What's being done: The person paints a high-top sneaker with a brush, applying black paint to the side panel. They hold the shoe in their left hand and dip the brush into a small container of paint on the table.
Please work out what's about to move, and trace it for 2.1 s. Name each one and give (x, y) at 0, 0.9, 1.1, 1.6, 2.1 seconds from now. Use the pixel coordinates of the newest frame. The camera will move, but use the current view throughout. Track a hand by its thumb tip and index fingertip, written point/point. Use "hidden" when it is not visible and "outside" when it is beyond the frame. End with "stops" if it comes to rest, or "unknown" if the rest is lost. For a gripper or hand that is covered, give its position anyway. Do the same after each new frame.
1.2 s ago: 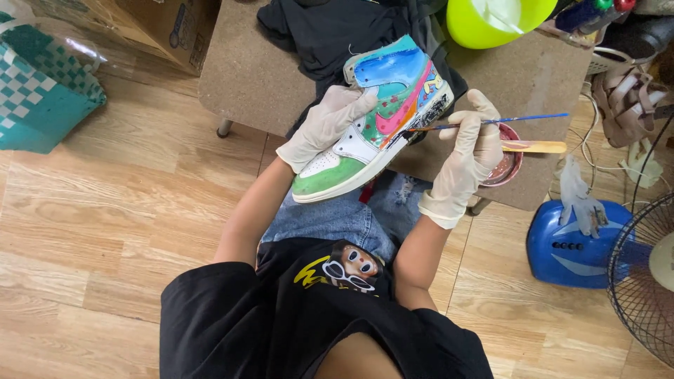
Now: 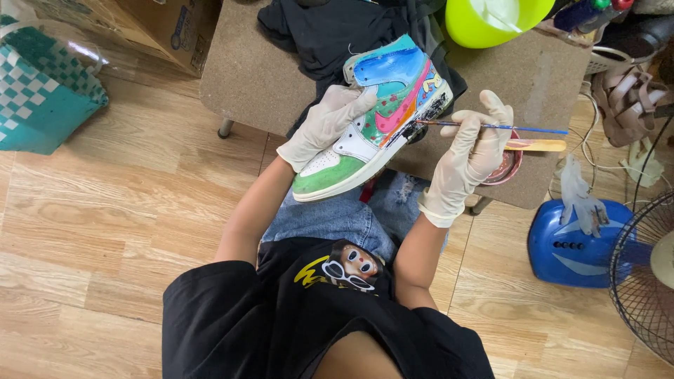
left hand: (384, 101)/(379, 116) (387, 105)/(385, 116) (378, 104)/(380, 112) (379, 97)/(344, 117) (379, 97)/(360, 125)
right hand: (478, 115)/(462, 114) (472, 119)/(454, 123) (469, 124)/(456, 123) (466, 123)/(452, 128) (462, 125)/(451, 129)

